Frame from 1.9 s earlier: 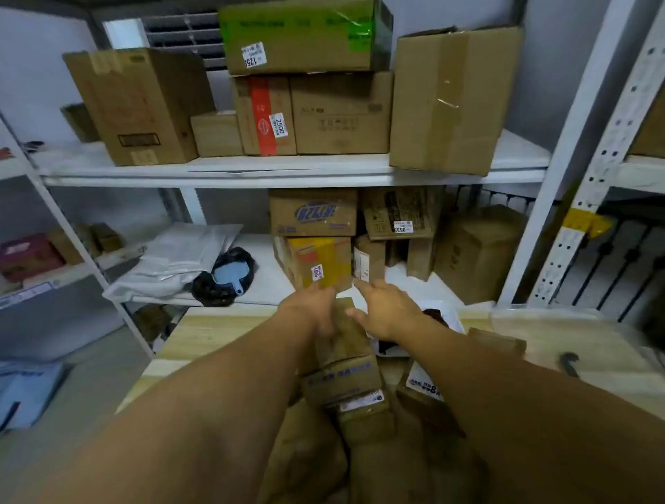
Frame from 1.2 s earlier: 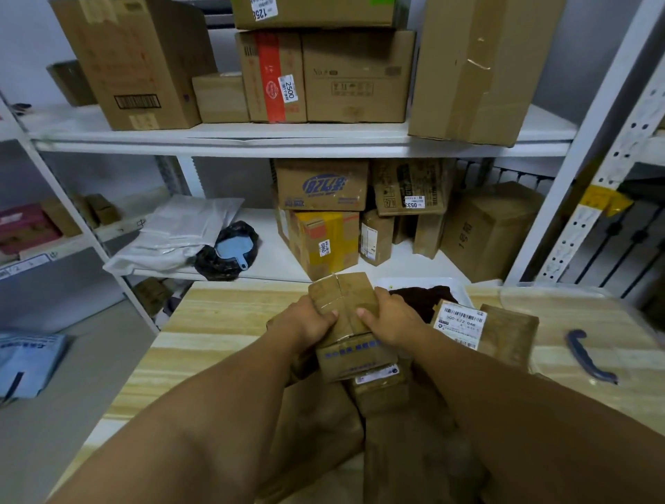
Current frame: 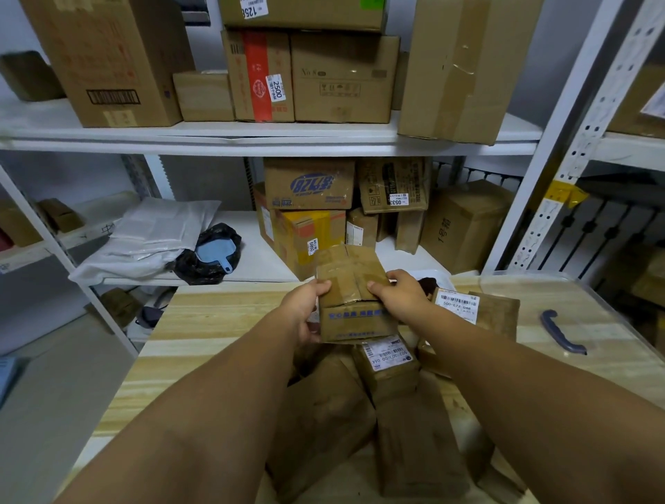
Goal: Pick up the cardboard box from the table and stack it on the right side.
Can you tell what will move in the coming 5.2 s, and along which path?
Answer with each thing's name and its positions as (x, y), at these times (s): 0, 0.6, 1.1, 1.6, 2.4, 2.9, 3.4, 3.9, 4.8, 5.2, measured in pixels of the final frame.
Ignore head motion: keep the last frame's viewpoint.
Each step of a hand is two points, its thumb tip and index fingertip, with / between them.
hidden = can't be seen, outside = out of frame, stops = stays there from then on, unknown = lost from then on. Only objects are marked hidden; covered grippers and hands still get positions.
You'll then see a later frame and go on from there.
cardboard box with blue lettering: (352, 294) (359, 274) (373, 259) (435, 250) (572, 257) (549, 270) (539, 279) stops
labeled cardboard box with orange tape: (454, 314) (454, 314) (454, 314) (454, 314) hidden hidden hidden hidden (472, 327) (477, 324)
left hand: (332, 284)/(331, 286) (351, 272)/(345, 279) (349, 245)/(345, 265) (387, 230)/(380, 245) (527, 231)/(519, 251) (519, 244)/(502, 266) (516, 261)/(499, 288) (508, 271)/(493, 287) (445, 269)/(427, 283) (434, 285)/(411, 304)
right hand: (370, 278)/(383, 274) (390, 255)/(399, 292) (400, 250)/(405, 264) (481, 235)/(472, 248) (617, 250)/(604, 258) (587, 269)/(578, 274) (574, 277)/(565, 279) (586, 278)/(582, 278) (501, 285)/(506, 305) (481, 298)/(489, 316)

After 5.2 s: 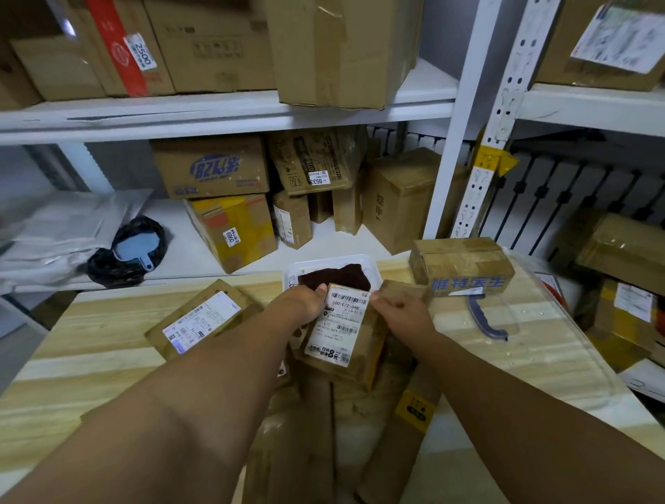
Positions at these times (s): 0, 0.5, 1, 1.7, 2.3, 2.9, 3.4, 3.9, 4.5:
labeled cardboard box with orange tape: (344, 333) (382, 298) (515, 274) (483, 306) (475, 305) (478, 299) stops
small plain cardboard box: (405, 296) (405, 296) (405, 296) (405, 296) (405, 296) (396, 325) (389, 323) (398, 277) (512, 242)
left hand: (323, 281)/(306, 303) (352, 248)/(351, 273) (478, 248)/(478, 262) (455, 289)/(445, 289) (436, 294)/(418, 282) (386, 308)/(366, 302) (380, 306)/(369, 313) (389, 232)/(374, 248) (495, 189)/(499, 218)
right hand: (373, 293)/(380, 314) (410, 270)/(418, 275) (547, 268)/(561, 278) (508, 303)/(503, 321) (515, 298)/(514, 330) (464, 324)/(456, 332) (411, 325)/(406, 336) (430, 249)/(425, 265) (550, 233)/(544, 237)

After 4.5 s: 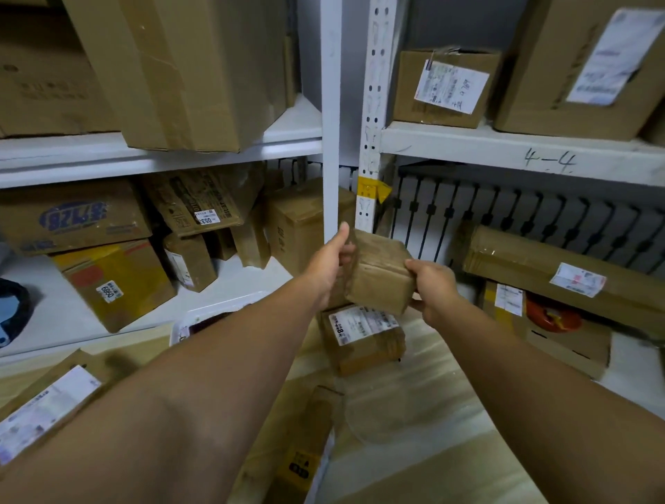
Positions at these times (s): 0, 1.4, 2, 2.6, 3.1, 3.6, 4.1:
small plain cardboard box: (377, 271) (413, 268) (412, 265) (415, 285) stops
long cardboard box with yellow sticker: (308, 452) (308, 452) (308, 452) (308, 452) (308, 452) (290, 473) (347, 430)
left hand: (347, 226)/(361, 251) (430, 286)/(427, 284) (420, 286)/(418, 287) (298, 343)/(292, 343) (311, 459)/(287, 435) (299, 476)/(288, 438) (343, 431)/(344, 399)
right hand: (405, 260)/(404, 264) (438, 276)/(440, 273) (428, 269)/(428, 267) (321, 319)/(326, 318) (323, 402)/(324, 403) (340, 451)/(343, 470) (368, 422)/(355, 437)

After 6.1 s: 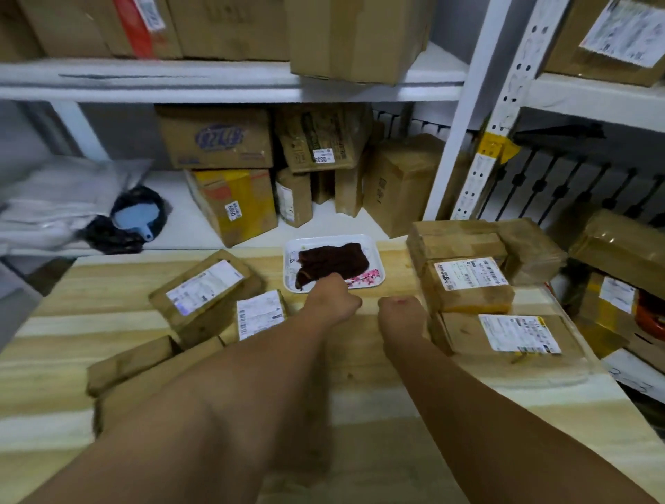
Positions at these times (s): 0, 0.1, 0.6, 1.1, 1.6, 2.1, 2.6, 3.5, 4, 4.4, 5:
small cardboard box with white label: (261, 316) (261, 316) (267, 330) (330, 290) (410, 256) (554, 238) (551, 269) (536, 289) (525, 293) (526, 293) (532, 292)
left hand: (357, 297)/(346, 292) (324, 290)/(317, 286) (258, 312)/(249, 314) (297, 278)/(310, 280) (380, 244)/(395, 243) (518, 227)/(534, 225) (538, 258)/(548, 259) (527, 270)/(522, 285) (519, 283)/(514, 278) (523, 290)/(517, 283) (529, 286)/(524, 282)
right hand: (390, 303)/(384, 304) (346, 312)/(346, 317) (289, 324)/(286, 340) (355, 301)/(345, 298) (436, 266)/(424, 264) (587, 255)/(582, 244) (582, 286)/(579, 273) (566, 293)/(558, 292) (548, 294)/(544, 294) (539, 295)/(542, 297) (556, 281)/(559, 275)

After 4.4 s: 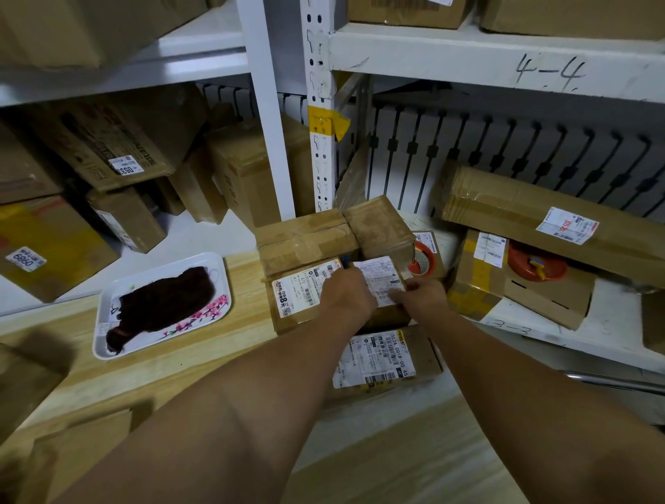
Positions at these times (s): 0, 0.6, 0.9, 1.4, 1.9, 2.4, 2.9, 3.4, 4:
small cardboard box with white label: (382, 288) (384, 289) (376, 306) (379, 293) stops
left hand: (365, 295)/(362, 285) (365, 293)/(364, 286) (335, 287)/(330, 279) (131, 341)/(131, 333) outside outside outside outside outside
right hand: (389, 292)/(395, 292) (396, 277)/(402, 267) (351, 268)/(348, 264) (162, 330)/(169, 315) outside outside outside outside outside/(5, 427)

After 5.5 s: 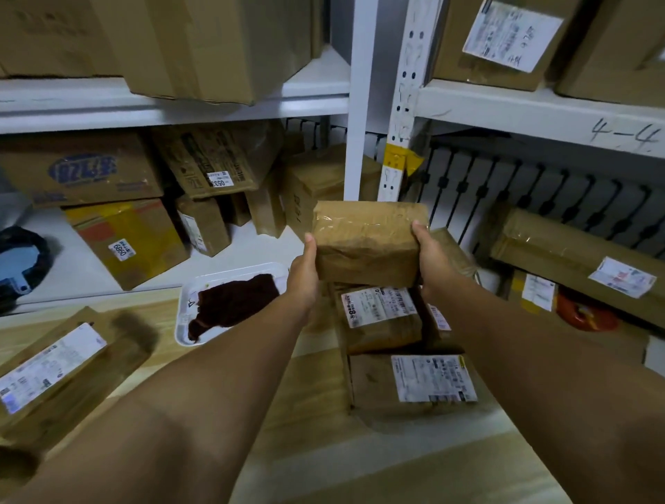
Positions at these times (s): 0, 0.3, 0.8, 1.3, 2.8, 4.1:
large plain taped cardboard box: (369, 243) (371, 236) (376, 244) (379, 244) hidden (284, 273)
cardboard box with long white label: (54, 372) (54, 372) (54, 372) (54, 372) (58, 371) (52, 350)
left hand: (309, 233)/(317, 248) (325, 231)/(331, 245) (330, 227)/(330, 249) (331, 228)/(330, 249) (4, 405)/outside outside
right hand: (409, 214)/(403, 234) (418, 212)/(416, 227) (419, 206)/(419, 233) (429, 206)/(437, 219) (60, 345)/(102, 338) (88, 340)/(122, 313)

